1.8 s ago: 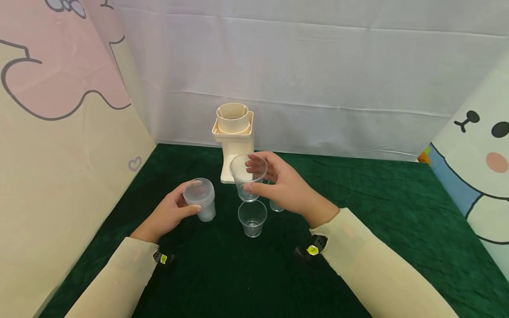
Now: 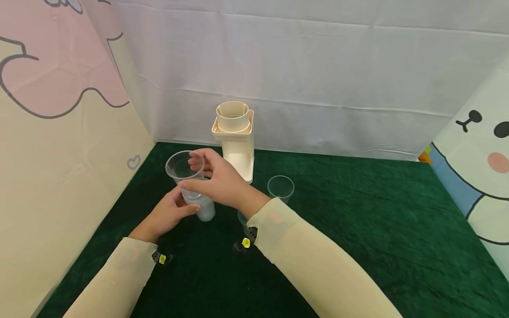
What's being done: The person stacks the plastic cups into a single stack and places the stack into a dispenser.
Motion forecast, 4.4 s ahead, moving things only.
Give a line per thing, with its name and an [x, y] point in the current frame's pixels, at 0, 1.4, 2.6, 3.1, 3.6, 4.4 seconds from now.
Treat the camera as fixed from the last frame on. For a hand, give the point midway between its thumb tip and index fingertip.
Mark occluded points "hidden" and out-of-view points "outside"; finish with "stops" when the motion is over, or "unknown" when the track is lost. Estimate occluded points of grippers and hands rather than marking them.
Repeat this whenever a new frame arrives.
clear plastic cup: [186, 172] [196, 183] hidden hidden hidden hidden
right hand: [185, 167] [194, 180] [206, 187] [222, 186] [250, 180] [292, 178]

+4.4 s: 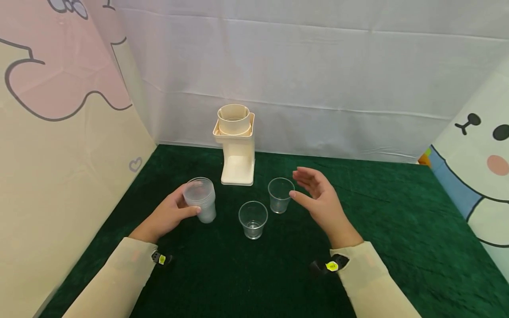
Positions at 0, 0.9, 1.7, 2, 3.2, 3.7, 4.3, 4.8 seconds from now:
clear plastic cup: [280, 194] [280, 194] [280, 193] [280, 193] [275, 186] [273, 182] [267, 177] [259, 173]
right hand: [293, 180] [282, 187] [280, 186] [280, 187] [276, 177] [274, 173] [269, 167] [259, 162]

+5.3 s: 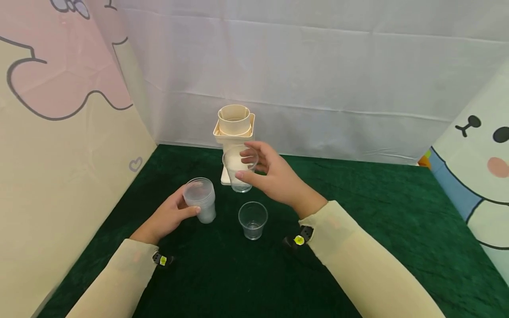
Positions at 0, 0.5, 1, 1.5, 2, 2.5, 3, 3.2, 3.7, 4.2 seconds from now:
clear plastic cup: [240, 168] [220, 169] [206, 173] [198, 171] [192, 173] [195, 176] [197, 179] [198, 182] [199, 188] hidden
right hand: [240, 156] [218, 159] [205, 163] [198, 163] [191, 165] [194, 167] [195, 173] [196, 176] [197, 182] [203, 184]

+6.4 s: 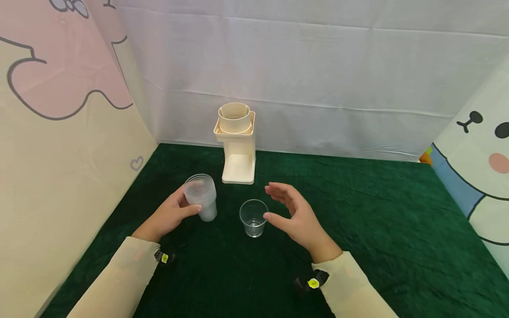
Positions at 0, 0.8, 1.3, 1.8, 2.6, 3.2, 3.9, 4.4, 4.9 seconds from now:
stack of translucent plastic cups: [202, 196] [201, 197] [202, 197] [202, 197] [201, 197] [201, 197] [200, 197] [205, 208] [205, 207]
clear plastic cup: [254, 217] [254, 217] [254, 217] [254, 216] [254, 212] [245, 208] [221, 192] [201, 180] [187, 175]
right hand: [265, 199] [256, 209] [253, 211] [252, 210] [255, 204] [246, 200] [222, 184] [201, 174] [186, 168]

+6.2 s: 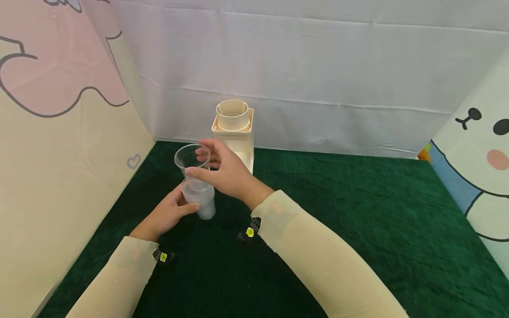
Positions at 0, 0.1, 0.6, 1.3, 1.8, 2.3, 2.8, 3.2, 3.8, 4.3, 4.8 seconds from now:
stack of translucent plastic cups: [202, 200] [202, 199] [202, 202] [202, 202] [202, 201] [200, 192] [201, 193] [200, 193] [199, 194] [201, 191] [210, 170]
clear plastic cup: [193, 164] [193, 165] [194, 170] [196, 176] [198, 181] hidden hidden hidden hidden hidden hidden
left hand: [197, 189] [197, 189] [198, 190] [198, 191] [198, 191] [198, 191] [199, 192] [193, 190] [189, 190] [193, 188] [202, 162]
right hand: [192, 155] [192, 156] [193, 163] [194, 169] [196, 175] [197, 180] [198, 184] [200, 185] [203, 190] [203, 186] [213, 161]

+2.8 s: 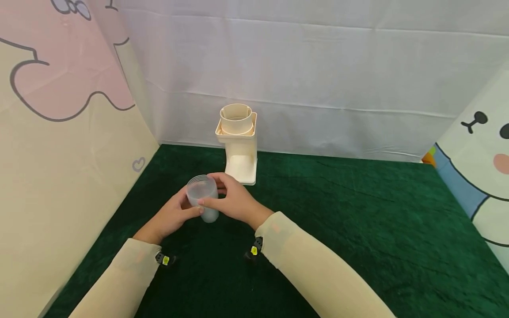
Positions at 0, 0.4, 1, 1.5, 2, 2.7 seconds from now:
stack of translucent plastic cups: [204, 196] [204, 196] [203, 197] [205, 194] [214, 173] [231, 128]
left hand: [202, 195] [196, 193] [192, 193] [196, 191] [206, 165] [224, 118]
right hand: [202, 188] [203, 188] [206, 193] [207, 190] [217, 165] [235, 115]

